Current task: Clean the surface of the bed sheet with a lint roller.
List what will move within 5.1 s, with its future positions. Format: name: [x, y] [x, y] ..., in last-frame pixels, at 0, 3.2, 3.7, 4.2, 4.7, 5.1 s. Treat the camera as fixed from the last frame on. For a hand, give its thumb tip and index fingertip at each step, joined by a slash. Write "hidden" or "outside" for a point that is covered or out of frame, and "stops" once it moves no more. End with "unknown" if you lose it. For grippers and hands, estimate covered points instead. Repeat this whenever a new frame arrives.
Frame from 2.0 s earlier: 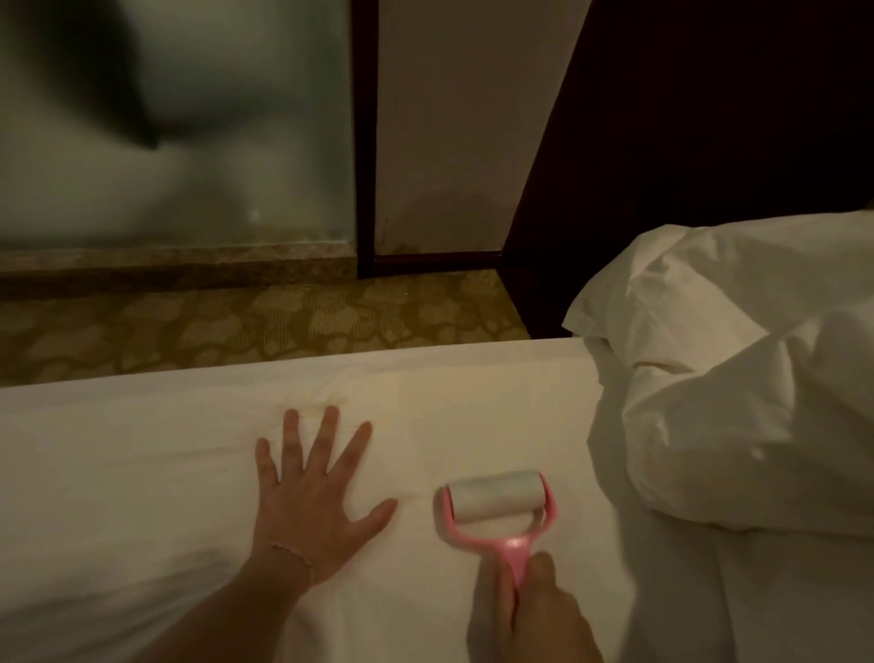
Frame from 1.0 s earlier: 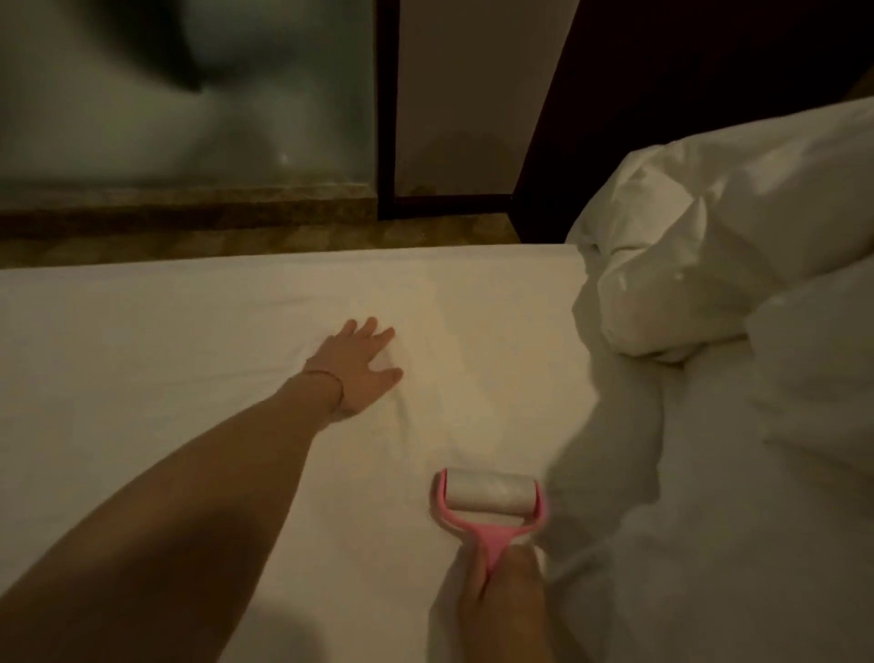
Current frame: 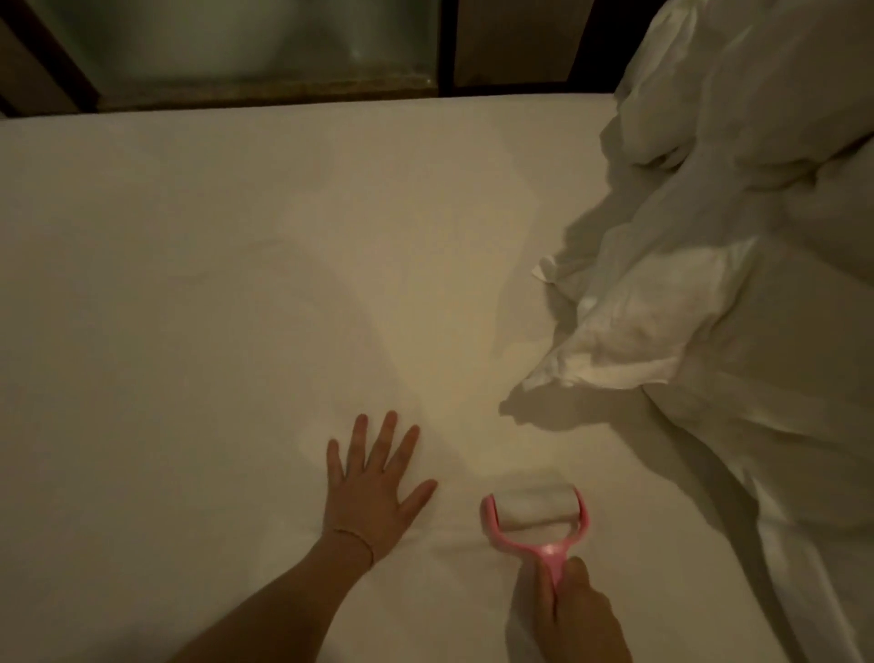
pink lint roller: [538, 525] hidden [533, 411] [594, 535] outside outside

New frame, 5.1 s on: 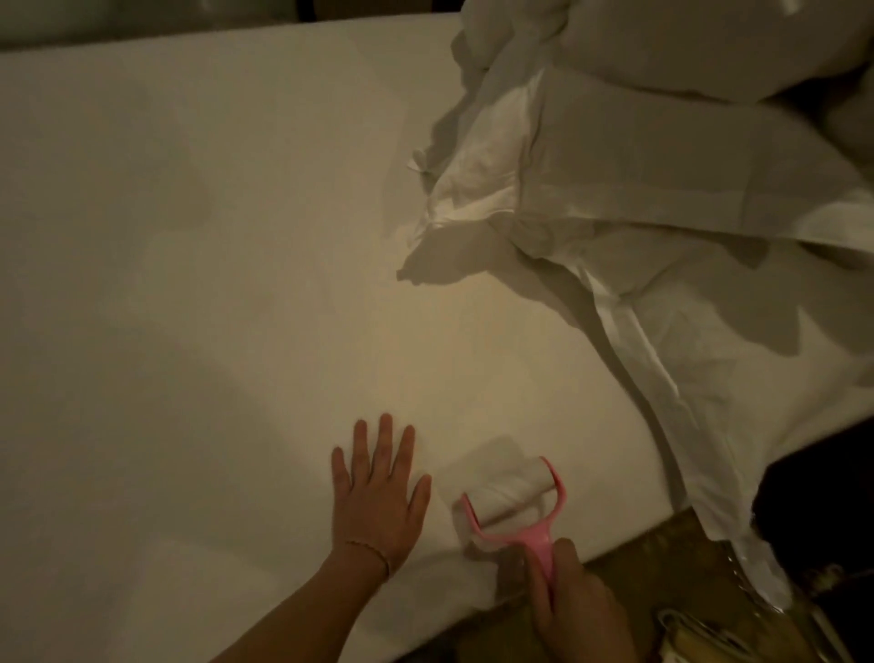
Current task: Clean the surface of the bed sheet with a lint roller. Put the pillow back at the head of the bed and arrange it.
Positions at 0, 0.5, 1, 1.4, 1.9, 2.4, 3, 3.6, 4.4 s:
pink lint roller: [518, 513] [526, 604] [485, 603] [594, 634] hidden hidden outside outside outside
left hand: [422, 478]/[404, 432] [403, 497]/[387, 451] [360, 539]/[349, 492] [492, 568]/[454, 523] unknown
right hand: [511, 549]/[549, 562] [521, 638]/[540, 636] [482, 641]/[506, 658] [567, 647]/outside unknown

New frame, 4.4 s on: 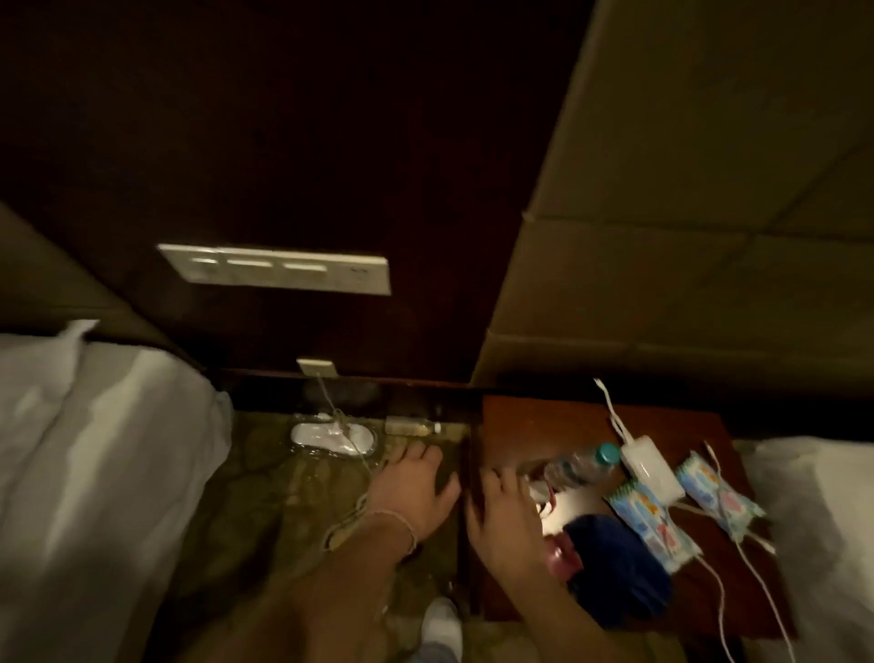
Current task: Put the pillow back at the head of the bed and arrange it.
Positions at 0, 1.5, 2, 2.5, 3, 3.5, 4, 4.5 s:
left hand: [454, 472]/[440, 457] outside outside outside unknown
right hand: [470, 502]/[479, 479] outside outside outside unknown

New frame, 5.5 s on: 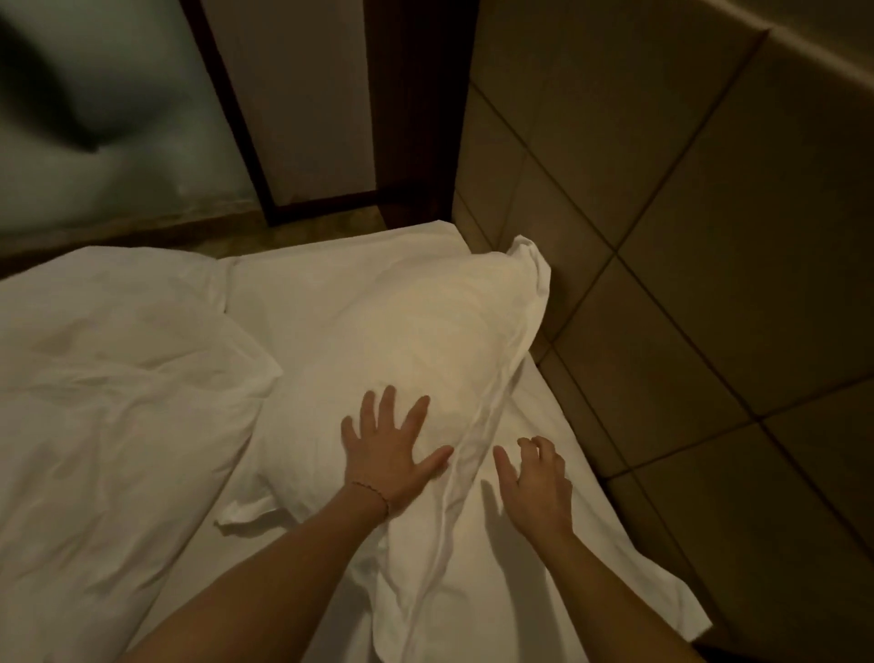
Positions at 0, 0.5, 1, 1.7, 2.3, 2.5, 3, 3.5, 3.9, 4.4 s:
white pillow: [403, 383] [402, 377] [423, 371] [418, 307] [419, 270] [420, 277] [424, 289] stops
white pillow: [526, 588] [526, 588] [526, 588] [526, 588] [526, 588] [526, 588] [526, 588] [526, 588] [450, 498] [546, 514]
left hand: [447, 443]/[421, 393] [462, 379]/[446, 353] [376, 328]/[316, 335] [343, 263]/[335, 299] [401, 258]/[379, 274] [418, 268]/[389, 288] [421, 295]/[388, 300] [416, 424]/[356, 418] [408, 465]/[355, 488] [521, 497]/[448, 499]
right hand: [501, 450]/[518, 442] [526, 414]/[537, 412] [413, 333]/[464, 365] [410, 256]/[423, 278] [431, 258]/[466, 250] [446, 282]/[473, 269] [456, 300]/[475, 287] [480, 424]/[523, 417] [501, 446]/[522, 472] [631, 494]/[650, 511]

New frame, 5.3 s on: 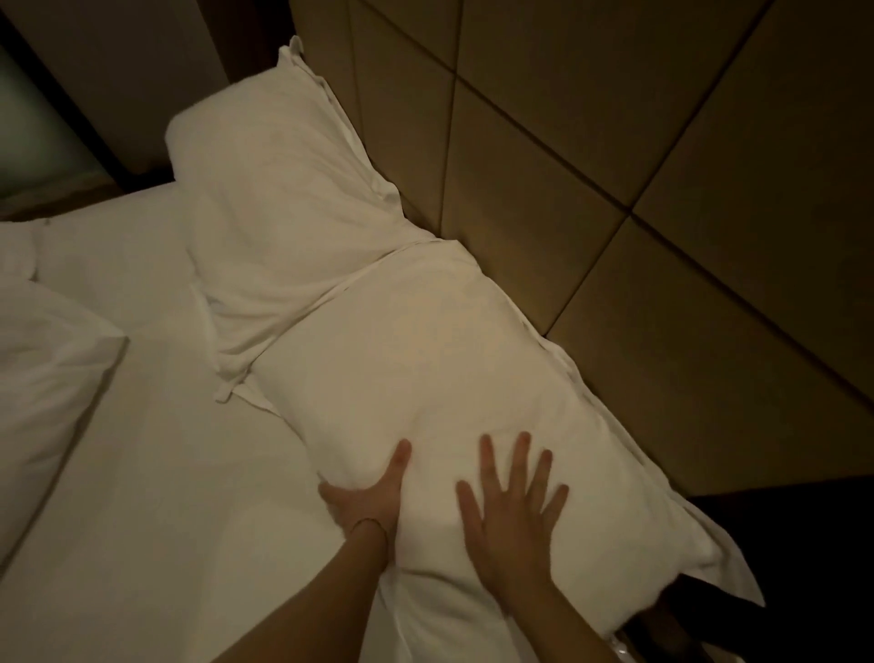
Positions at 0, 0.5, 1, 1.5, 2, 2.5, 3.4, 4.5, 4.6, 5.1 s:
white pillow: [284, 205] [284, 205] [284, 205] [284, 205] [284, 205] [294, 216] [306, 238] [291, 214] [286, 216] [287, 228]
white pillow: [471, 431] [461, 455] [470, 462] [461, 478] [437, 392] [367, 334] stops
left hand: [409, 437]/[328, 476] [425, 546]/[410, 544] [464, 622]/[442, 629] [433, 519]/[400, 461] [407, 314]/[389, 291] [254, 241]/[209, 274] [227, 211]/[247, 254] [232, 120]/[189, 146] [220, 127]/[170, 181] [194, 142]/[171, 174]
right hand: [468, 480]/[494, 436] [487, 593]/[546, 557] [505, 632]/outside [468, 560]/[511, 520] [467, 343]/[485, 316] [348, 215]/[380, 211] [358, 178]/[386, 200] [292, 129]/[318, 119] [287, 142]/[314, 130] [268, 132]/[280, 112]

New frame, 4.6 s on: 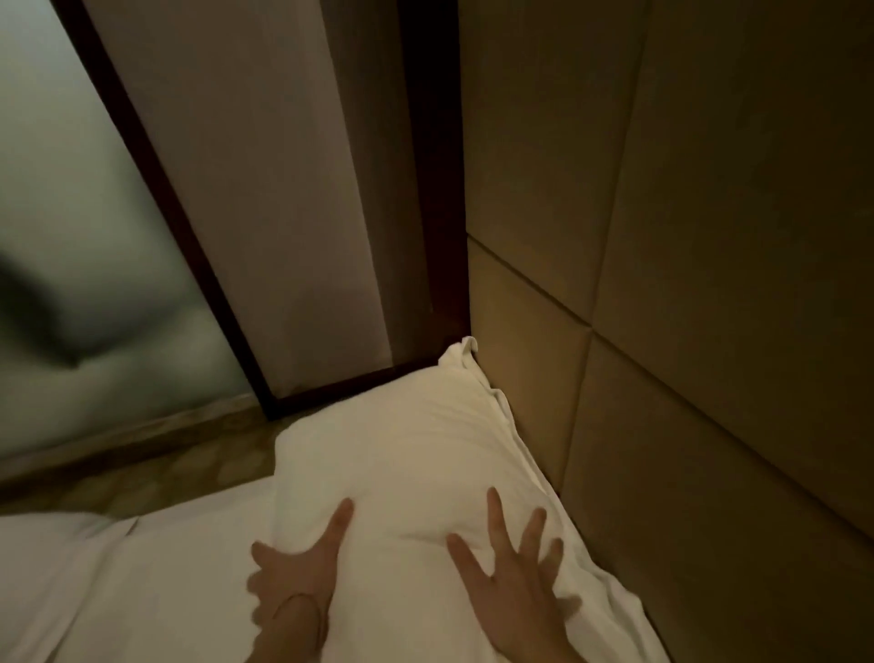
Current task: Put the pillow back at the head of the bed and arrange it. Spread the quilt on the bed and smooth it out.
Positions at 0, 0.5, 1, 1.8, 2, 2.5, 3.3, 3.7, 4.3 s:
white pillow: [417, 533] [414, 553] [448, 583] [465, 584] [465, 571] [425, 515] [425, 515] [425, 515] hidden
left hand: [352, 492]/[266, 546] [309, 512]/[264, 558] [399, 587]/[365, 534] outside outside unknown
right hand: [449, 529]/[492, 488] [424, 541]/[447, 482] [450, 570]/[474, 515] outside outside unknown

